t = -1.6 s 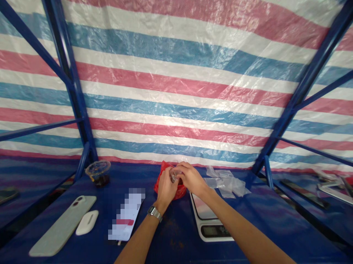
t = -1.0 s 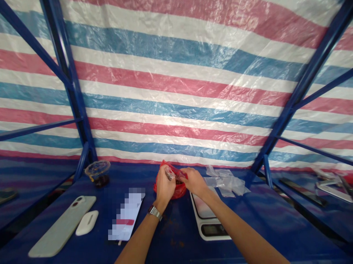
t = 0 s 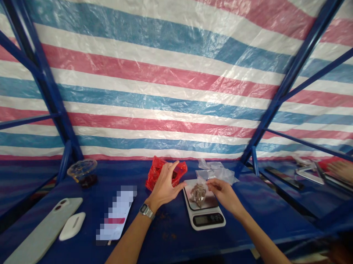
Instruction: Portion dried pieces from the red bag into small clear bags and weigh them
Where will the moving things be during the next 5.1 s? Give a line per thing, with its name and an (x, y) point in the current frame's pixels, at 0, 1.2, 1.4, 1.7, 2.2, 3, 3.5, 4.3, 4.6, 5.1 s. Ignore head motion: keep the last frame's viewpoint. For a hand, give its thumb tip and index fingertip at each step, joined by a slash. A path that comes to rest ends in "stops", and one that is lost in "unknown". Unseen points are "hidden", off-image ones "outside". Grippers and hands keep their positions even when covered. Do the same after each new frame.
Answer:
small clear bag of dried pieces: (199, 194) (200, 193) (200, 193) (200, 193) (200, 193) (199, 190) (177, 168) (166, 172) (167, 171) (170, 173)
left hand: (185, 183)/(179, 161) (181, 179)/(183, 172) (180, 177)/(183, 172) (179, 177)/(183, 172) (178, 176)/(182, 175) (152, 174)/(156, 165) (152, 173)/(157, 167) stops
right hand: (207, 184)/(205, 185) (225, 187)/(221, 186) (224, 187)/(220, 187) (223, 188)/(219, 188) (210, 183)/(208, 182) (208, 180)/(207, 182) (175, 158)/(172, 155) (162, 163)/(162, 162) (164, 164)/(162, 163) (167, 164)/(164, 162)

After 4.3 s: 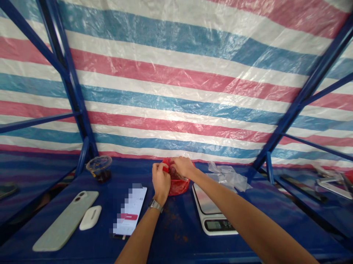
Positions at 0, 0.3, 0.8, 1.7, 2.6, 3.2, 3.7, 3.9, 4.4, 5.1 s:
small clear bag of dried pieces: (176, 172) (177, 172) (179, 174) (208, 199) (208, 199) (207, 197) (200, 188) (195, 181) (192, 177) (193, 179)
left hand: (162, 173)/(169, 169) (162, 174)/(169, 169) (162, 171)/(168, 169) (163, 171)/(169, 169) (164, 170)/(170, 169) (184, 177)/(189, 181) (195, 181)/(199, 177) (191, 176)/(195, 171) (187, 173)/(190, 173) (189, 174)/(192, 174)
right hand: (172, 163)/(171, 162) (174, 164)/(172, 164) (177, 165)/(174, 162) (226, 183)/(223, 185) (226, 185)/(223, 188) (213, 185)/(210, 183) (204, 178)/(202, 180) (198, 173)/(195, 173) (198, 169)/(199, 170) (197, 171)/(194, 165)

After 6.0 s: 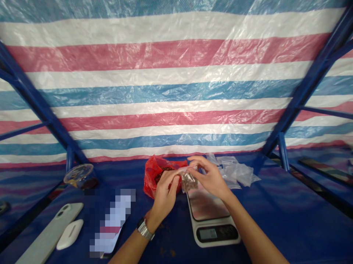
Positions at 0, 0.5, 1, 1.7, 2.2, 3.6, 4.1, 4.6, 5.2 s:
small clear bag of dried pieces: (189, 180) (197, 173) (193, 175) stops
small clear zip bag: hidden hidden hidden (211, 161) (211, 161) (195, 161) (182, 183) (153, 169) (151, 169)
left hand: (176, 177)/(182, 173) (171, 174)/(177, 174) (173, 175)/(179, 176) (155, 171)/(153, 166) (157, 174)/(155, 165) (182, 183)/(180, 168) (185, 184)/(183, 171) (158, 168)/(152, 160) (153, 168)/(153, 166)
right hand: (191, 166)/(189, 159) (208, 166)/(203, 162) (193, 167)/(192, 172) (195, 165)/(192, 166) (180, 177)/(175, 174) (199, 163)/(197, 160) (187, 179)/(183, 180) (199, 166)/(195, 166) (170, 175)/(168, 175)

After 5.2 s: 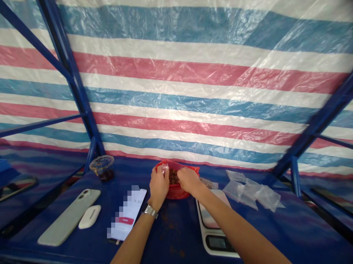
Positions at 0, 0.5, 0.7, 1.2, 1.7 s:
small clear zip bag: (164, 170) (162, 170) (161, 168) (177, 171) (177, 173)
small bunch of brown dried pieces: hidden (174, 177) (174, 176) (182, 167) hidden
left hand: (166, 169)/(165, 168) (161, 164)/(165, 171) (161, 165)/(163, 165) (174, 173)/(177, 165) (180, 174)/(178, 167)
right hand: (181, 178)/(179, 178) (180, 180)/(170, 178) (178, 180)/(169, 177) (186, 170)/(180, 164) (187, 171)/(174, 167)

